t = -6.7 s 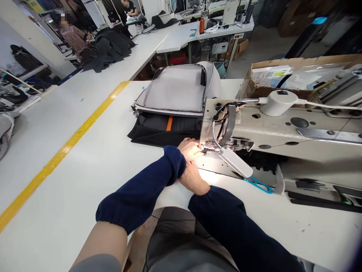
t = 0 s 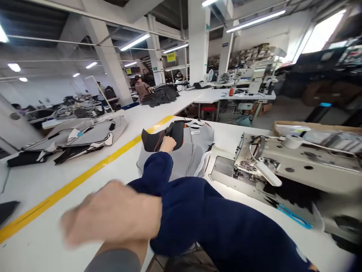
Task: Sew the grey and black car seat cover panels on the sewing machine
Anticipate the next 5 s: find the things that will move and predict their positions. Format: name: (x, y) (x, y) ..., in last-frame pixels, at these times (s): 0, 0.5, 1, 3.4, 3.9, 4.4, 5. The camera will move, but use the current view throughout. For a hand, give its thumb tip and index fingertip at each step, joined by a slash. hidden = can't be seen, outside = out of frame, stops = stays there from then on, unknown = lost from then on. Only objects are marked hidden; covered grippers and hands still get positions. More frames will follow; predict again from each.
grey and black car seat cover: (176, 151) (179, 169) (158, 164) (149, 167) stops
long grey panel with black edge strip: hidden hidden hidden hidden hidden (175, 215) (189, 204)
left hand: (173, 144)/(172, 145) (150, 114)/(153, 112) (182, 163)/(176, 158) unknown

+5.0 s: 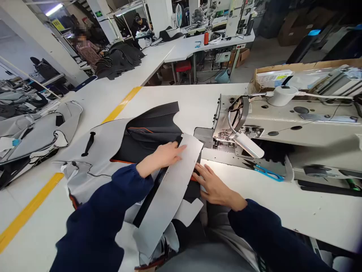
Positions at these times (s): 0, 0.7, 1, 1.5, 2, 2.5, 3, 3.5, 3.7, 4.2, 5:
grey and black car seat cover: (122, 159) (122, 161) (123, 163) (134, 161) stops
long grey panel with black edge strip: (169, 193) (180, 193) (181, 195) (197, 193) (197, 196) (199, 202) (208, 197) stops
black elastic loop: hidden hidden hidden hidden hidden hidden hidden (262, 158) (239, 161) (225, 177) (228, 175)
left hand: (181, 158)/(184, 148) (199, 144)/(196, 146) (200, 144)/(197, 145) (210, 144)/(209, 147) (214, 146)/(213, 142) (216, 166)/(213, 160) (219, 169)/(218, 156) (220, 171)/(220, 160) (229, 170)/(227, 163) (213, 172)/(218, 178) (221, 175)/(220, 176)
right hand: (203, 188)/(190, 173) (197, 187)/(192, 183) (197, 190)/(194, 189) (216, 189)/(209, 189) (219, 187)/(209, 186) (221, 191)/(207, 184) (242, 175)/(234, 171) (264, 155)/(263, 157) (239, 181)/(237, 184) (235, 183)/(235, 187) (229, 175)/(229, 177)

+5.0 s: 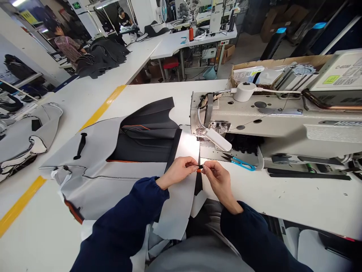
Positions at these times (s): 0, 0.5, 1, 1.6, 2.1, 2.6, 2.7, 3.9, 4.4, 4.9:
grey and black car seat cover: (116, 161) (116, 160) (117, 160) (118, 159) (118, 158) (119, 157) (120, 157) (131, 147) (133, 139) (136, 138)
long grey panel with black edge strip: (178, 189) (180, 187) (180, 189) (182, 190) (180, 187) (185, 183) (186, 183) (185, 155) (185, 145) (188, 149)
black elastic loop: (199, 167) (199, 145) (198, 139) (195, 137) (195, 137) hidden hidden hidden hidden hidden
left hand: (198, 168)/(198, 169) (195, 142)/(195, 145) (193, 137)/(194, 134) (202, 157)/(196, 144) (199, 150)/(194, 149) (202, 158)/(193, 150) (200, 157)/(193, 148) (198, 167)/(197, 154) (198, 155)/(198, 150) (189, 173)/(199, 167)
right hand: (205, 167)/(205, 169) (204, 183)/(187, 174) (202, 181)/(189, 173) (206, 180)/(194, 176) unknown

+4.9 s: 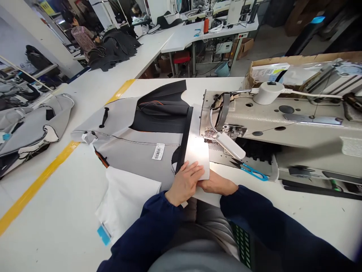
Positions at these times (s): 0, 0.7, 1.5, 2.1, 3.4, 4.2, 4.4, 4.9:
grey and black car seat cover: (140, 136) (138, 129) (143, 124) (147, 118) (141, 121) stops
long grey panel with black edge strip: (194, 151) (193, 145) (196, 142) (196, 129) (196, 126) stops
black elastic loop: hidden hidden hidden hidden hidden (217, 169) (216, 171) (210, 168)
left hand: (193, 177)/(205, 171) (192, 171)/(200, 165) (196, 169)/(203, 167) (199, 153)/(206, 153) (196, 162)/(204, 160) (207, 166)/(210, 169) (210, 174)/(213, 181) (206, 170)/(204, 178)
right hand: (197, 177)/(198, 184) (204, 172)/(197, 174) (192, 180)/(191, 173) (195, 161)/(193, 162) (249, 148)/(248, 147) (231, 180)/(227, 183) (227, 178)/(222, 180) (213, 173)/(210, 161)

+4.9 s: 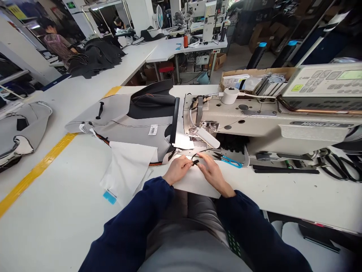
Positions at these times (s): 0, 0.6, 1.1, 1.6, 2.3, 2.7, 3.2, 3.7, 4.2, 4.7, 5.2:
grey and black car seat cover: (131, 123) (131, 123) (131, 120) (132, 120) (131, 120) (132, 120) (132, 120) (132, 118) (131, 118) (128, 118) (126, 118)
long grey panel with black edge strip: (181, 125) (181, 125) (180, 120) (181, 121) (181, 121) (181, 119) (181, 118) (180, 117) (179, 118) (178, 115) (177, 114)
black elastic loop: (196, 160) (192, 155) (189, 144) (190, 143) (191, 142) (191, 141) (192, 140) (189, 137) (187, 137) (185, 133) (182, 128)
left hand: (192, 163)/(192, 170) (187, 155)/(188, 157) (185, 143)/(186, 147) (186, 143)/(187, 146) (187, 139)/(188, 138) (187, 138)/(188, 135) (187, 137)/(188, 135) (185, 147)/(191, 143) (183, 146)/(187, 145) (185, 140)/(189, 137) (176, 132)/(179, 130)
right hand: (198, 164)/(196, 155) (252, 238)/(237, 232) (187, 160)/(185, 153) (183, 161)/(183, 153) (180, 164)/(183, 153) (180, 163)/(182, 153) (180, 161)/(182, 151) (180, 161)/(181, 153) (187, 153)/(186, 148) stops

